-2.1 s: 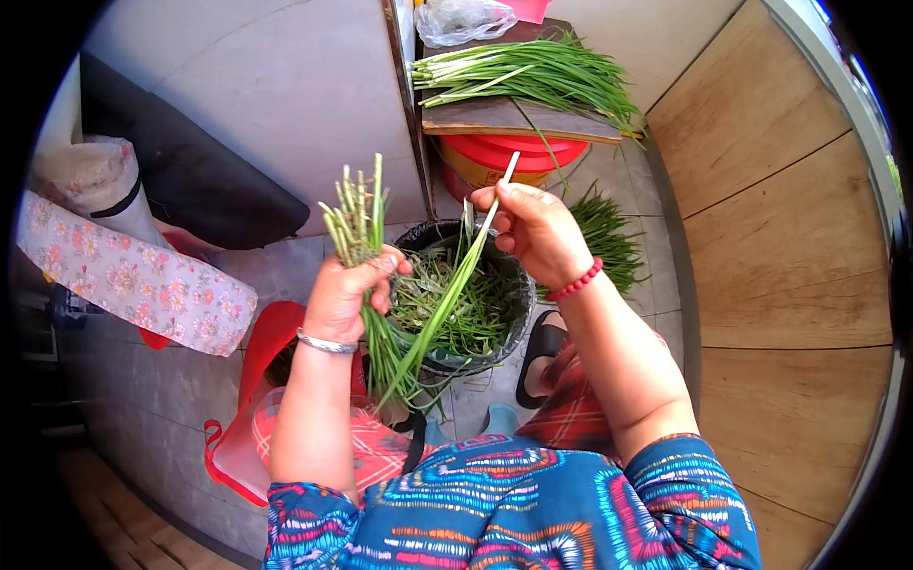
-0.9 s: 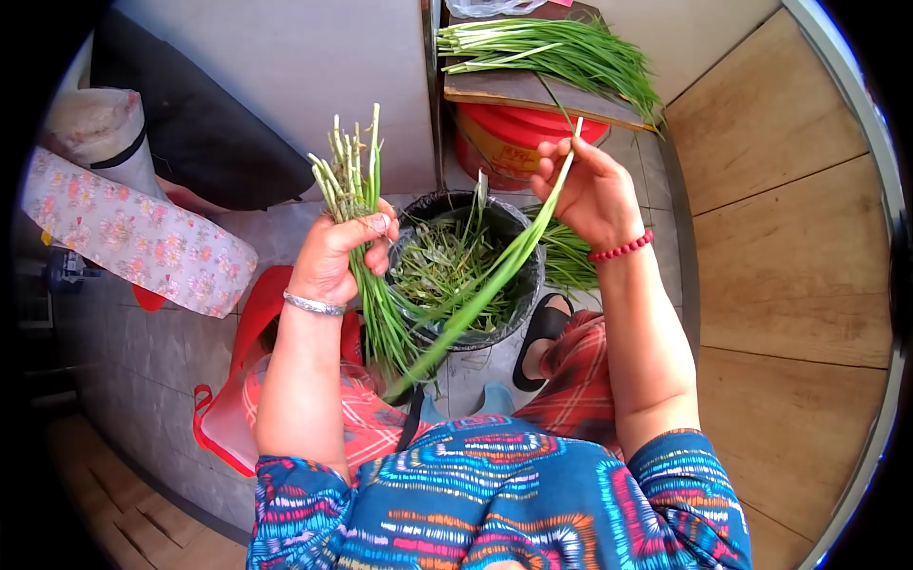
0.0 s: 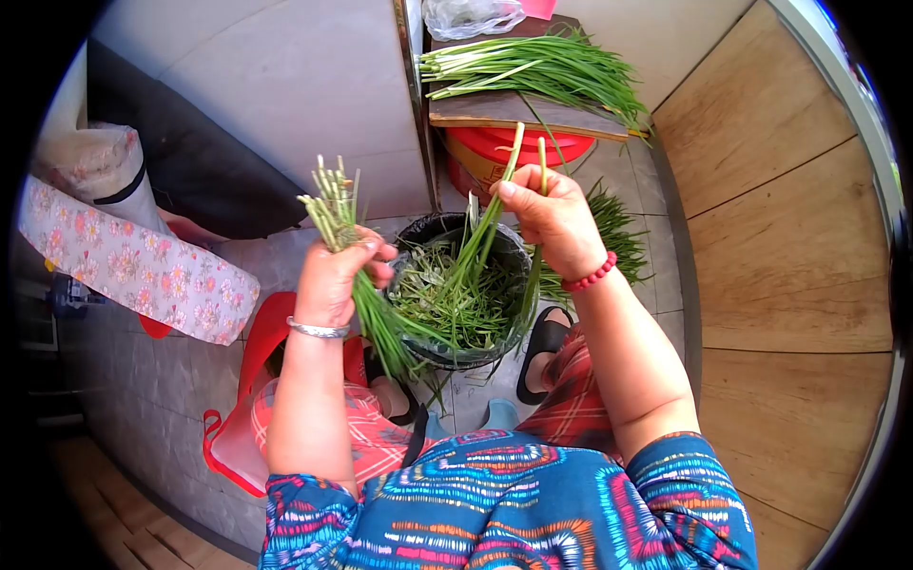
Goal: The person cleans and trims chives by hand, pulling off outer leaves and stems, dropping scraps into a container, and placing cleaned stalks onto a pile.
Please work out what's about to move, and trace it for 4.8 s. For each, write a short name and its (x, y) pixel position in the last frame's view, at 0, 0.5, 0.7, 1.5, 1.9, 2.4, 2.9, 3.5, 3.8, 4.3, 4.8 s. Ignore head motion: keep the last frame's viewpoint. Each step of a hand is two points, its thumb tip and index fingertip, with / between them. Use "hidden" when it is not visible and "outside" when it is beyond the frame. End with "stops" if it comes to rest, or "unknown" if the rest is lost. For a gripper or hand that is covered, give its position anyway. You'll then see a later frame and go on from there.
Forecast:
bunch of chives: (354, 264) (397, 271) (397, 271) (404, 279) (405, 281) (390, 271) (354, 263) (383, 273) (382, 272) (374, 272) (374, 279)
single chive stalk: (539, 249) (502, 271) (499, 269) (500, 269) (492, 270) (486, 258) (509, 252) (504, 275) (507, 282) (526, 276) (730, 297)
left hand: (374, 241)/(376, 241) (432, 271)/(426, 259) (427, 269)/(420, 255) (429, 273)/(426, 261) (441, 277)/(435, 266) (417, 263)/(413, 254) (376, 247)/(371, 240) (415, 255)/(415, 248) (406, 242)/(408, 243) (383, 229)/(390, 236) (377, 226)/(375, 234)
right hand: (500, 186)/(511, 196) (447, 239)/(458, 246) (439, 245)/(450, 250) (445, 237)/(437, 234) (441, 232)/(451, 248) (445, 259)/(448, 245) (453, 248)/(454, 254) (460, 287)/(451, 291) (453, 289)/(449, 297) (480, 263)/(467, 278) (772, 228)/(755, 216)

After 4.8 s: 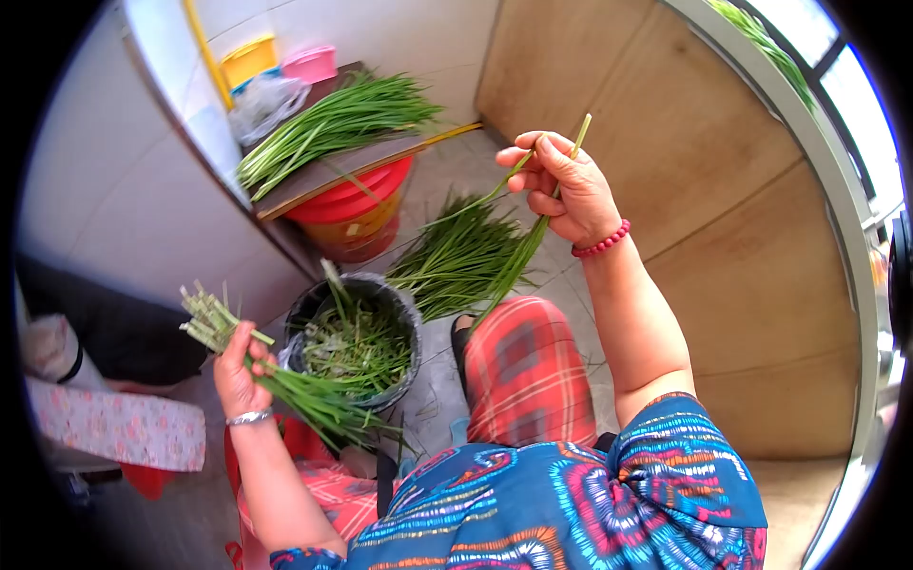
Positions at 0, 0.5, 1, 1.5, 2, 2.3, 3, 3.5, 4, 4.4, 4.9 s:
bunch of chives: (260, 365) (273, 373) (278, 377) (294, 353) (266, 364) (257, 366) (274, 358) (257, 363) (257, 361) (268, 363) (276, 353)
single chive stalk: (542, 225) (676, 283) (567, 332) (513, 241) (329, 303) (353, 262) (322, 299) (337, 277) (389, 263) (422, 253) (383, 266)
left hand: (242, 324)/(245, 331) (244, 324)/(251, 329) (253, 332)/(262, 336) (300, 339)/(298, 330) (280, 344)/(278, 343) (264, 343)/(264, 343) (282, 336)/(288, 337) (258, 337)/(264, 339) (256, 339)/(262, 342) (263, 337)/(269, 342) (282, 335)/(285, 331)
right hand: (548, 140)/(524, 142) (655, 239)/(648, 249) (554, 330)/(555, 331) (482, 242)/(477, 240) (299, 323)/(309, 325) (311, 270)/(318, 276) (283, 316)/(291, 320) (298, 283)/(316, 296) (375, 173)/(359, 201) (410, 251)/(414, 249) (367, 284)/(375, 285)

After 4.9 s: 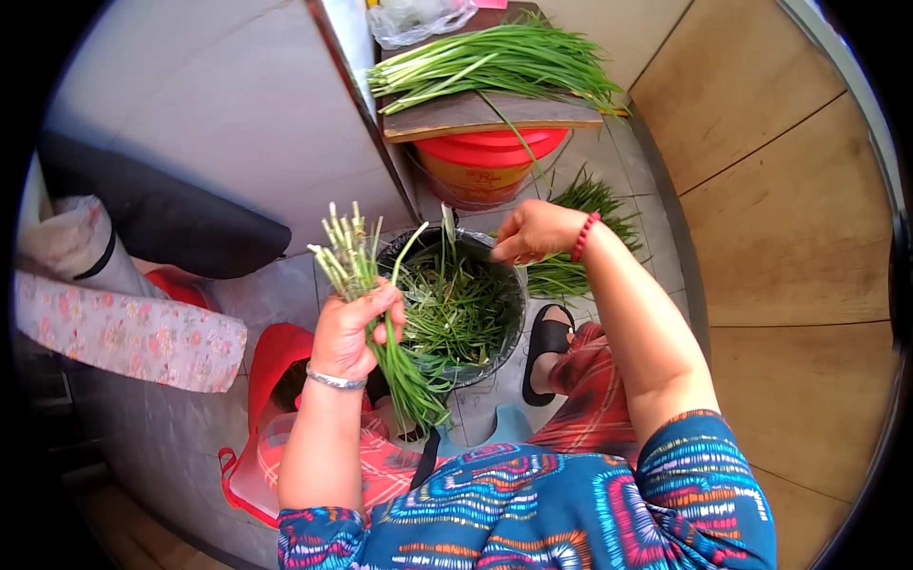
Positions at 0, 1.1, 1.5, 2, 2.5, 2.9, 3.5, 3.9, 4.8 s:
bunch of chives: (371, 311) (372, 316) (336, 301) (308, 300) (320, 306) (369, 315) (333, 306) (383, 318) (364, 323)
single chive stalk: (521, 242) (463, 266) (499, 239) (490, 245) (470, 261) (457, 274) (513, 244) (459, 276) (508, 241)
left hand: (386, 293)/(389, 287) (386, 293)/(394, 283) (338, 272)/(345, 272) (300, 266)/(310, 264) (315, 269)/(320, 266) (389, 295)/(383, 283) (338, 275)/(334, 269) (403, 298)/(402, 290) (373, 297)/(381, 307)
right hand: (496, 256)/(502, 259) (417, 239)/(422, 254) (474, 182)/(477, 201) (448, 228)/(476, 226) (426, 263)/(442, 258) (409, 272)/(417, 274) (479, 191)/(484, 200) (402, 276)/(422, 276) (508, 184)/(508, 213)

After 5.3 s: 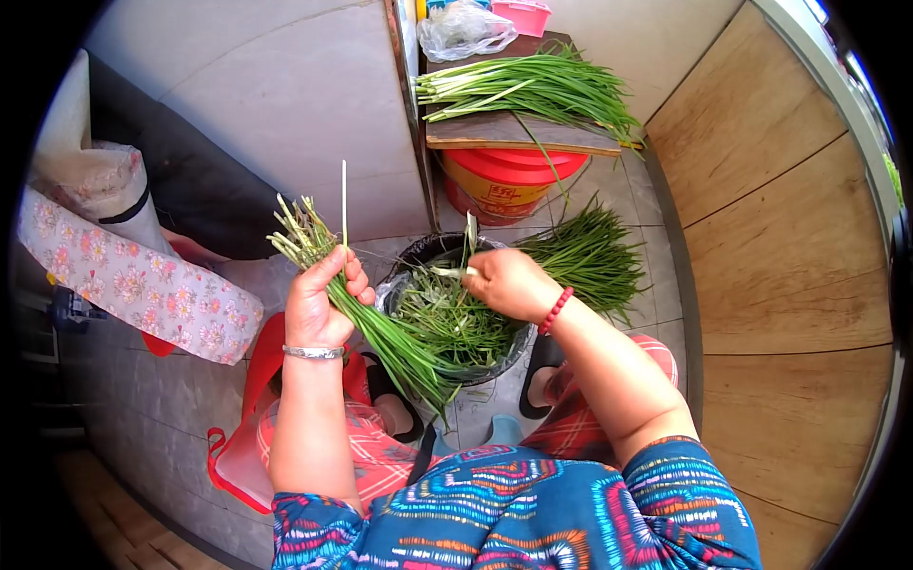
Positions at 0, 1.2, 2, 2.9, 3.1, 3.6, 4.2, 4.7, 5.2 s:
bunch of chives: (340, 285) (416, 306) (345, 285) (404, 293) (372, 289) (386, 290) (387, 292) (382, 291) (397, 294)
single chive stalk: (488, 282) (500, 268) (542, 244) (473, 299) (492, 278) (475, 292) (480, 289) (489, 280) (484, 280)
left hand: (337, 248)/(346, 256) (439, 294)/(443, 280) (352, 254)/(358, 251) (435, 279)/(431, 272) (397, 260)/(391, 260) (415, 264)/(408, 270) (409, 261)/(413, 268) (403, 264)/(405, 257) (425, 269)/(419, 273)
right hand: (472, 276)/(480, 281) (455, 267)/(463, 268) (522, 199)/(517, 212) (442, 304)/(445, 292) (464, 283)/(475, 277) (432, 302)/(432, 295) (437, 296)/(437, 291) (445, 282)/(454, 285) (438, 291)/(441, 283)

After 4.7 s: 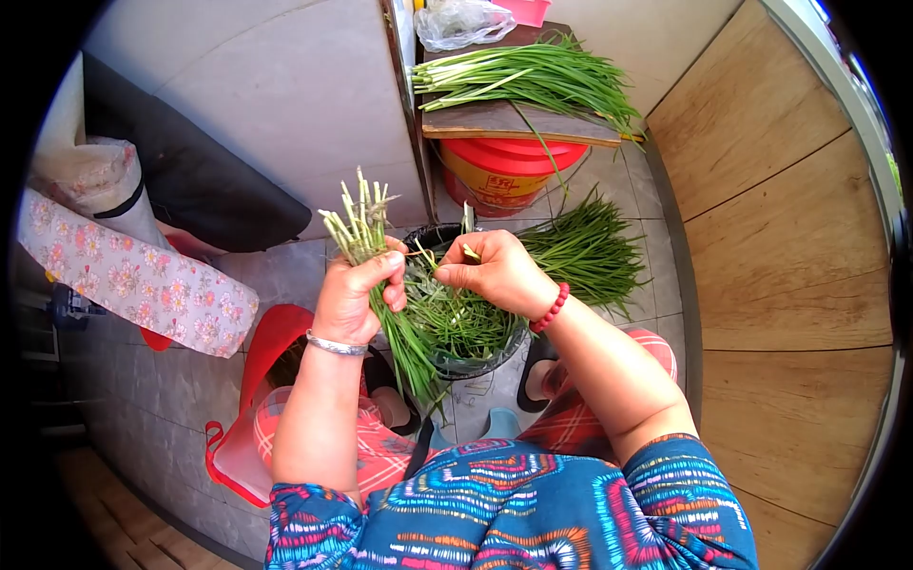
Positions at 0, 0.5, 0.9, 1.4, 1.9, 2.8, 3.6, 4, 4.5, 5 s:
bunch of chives: (375, 282) (391, 285) (378, 282) (336, 273) (417, 296) (345, 275) (386, 284) (328, 274) (378, 282) (403, 291)
single chive stalk: (485, 271) (479, 270) (499, 266) (554, 231) (484, 266) (522, 253) (482, 276) (514, 246) (462, 287) (490, 268)
left hand: (396, 255)/(399, 247) (419, 260)/(413, 263) (406, 253)/(400, 261) (351, 242)/(348, 244) (439, 286)/(451, 268) (345, 232)/(350, 234) (410, 257)/(408, 261) (331, 230)/(337, 234) (410, 256)/(404, 259) (431, 283)/(421, 272)
right hand: (440, 273)/(449, 277) (433, 282)/(436, 274) (463, 240)/(465, 243) (544, 178)/(540, 182) (440, 269)/(440, 262) (487, 221)/(496, 223) (431, 277)/(439, 275) (479, 221)/(485, 224) (422, 301)/(431, 281) (444, 259)/(454, 267)

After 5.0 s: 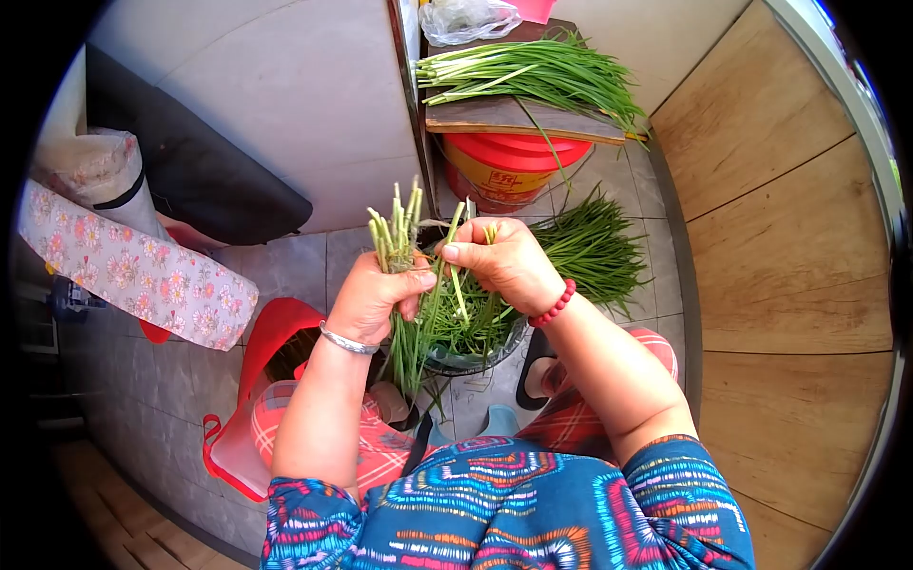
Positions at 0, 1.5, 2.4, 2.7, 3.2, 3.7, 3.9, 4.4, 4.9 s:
bunch of chives: (404, 285) (369, 274) (388, 279) (374, 277) (409, 287) (390, 281) (404, 288) (425, 285) (416, 291)
single chive stalk: (492, 264) (487, 267) (515, 253) (519, 254) (503, 259) (505, 266) (499, 261) (473, 277) (499, 257)
left hand: (433, 278)/(423, 266) (395, 241)/(393, 240) (418, 259)/(413, 253) (402, 251)/(398, 245) (441, 276)/(434, 267) (409, 260)/(413, 254) (428, 270)/(431, 261) (461, 302)/(459, 265) (441, 279)/(441, 259)
right hand: (446, 253)/(456, 262) (448, 277)/(459, 277) (468, 238)/(473, 238) (481, 257)/(481, 246) (453, 249)/(457, 252) (464, 272)/(474, 274) (446, 251)/(447, 252) (425, 285)/(434, 264) (452, 246)/(460, 252)

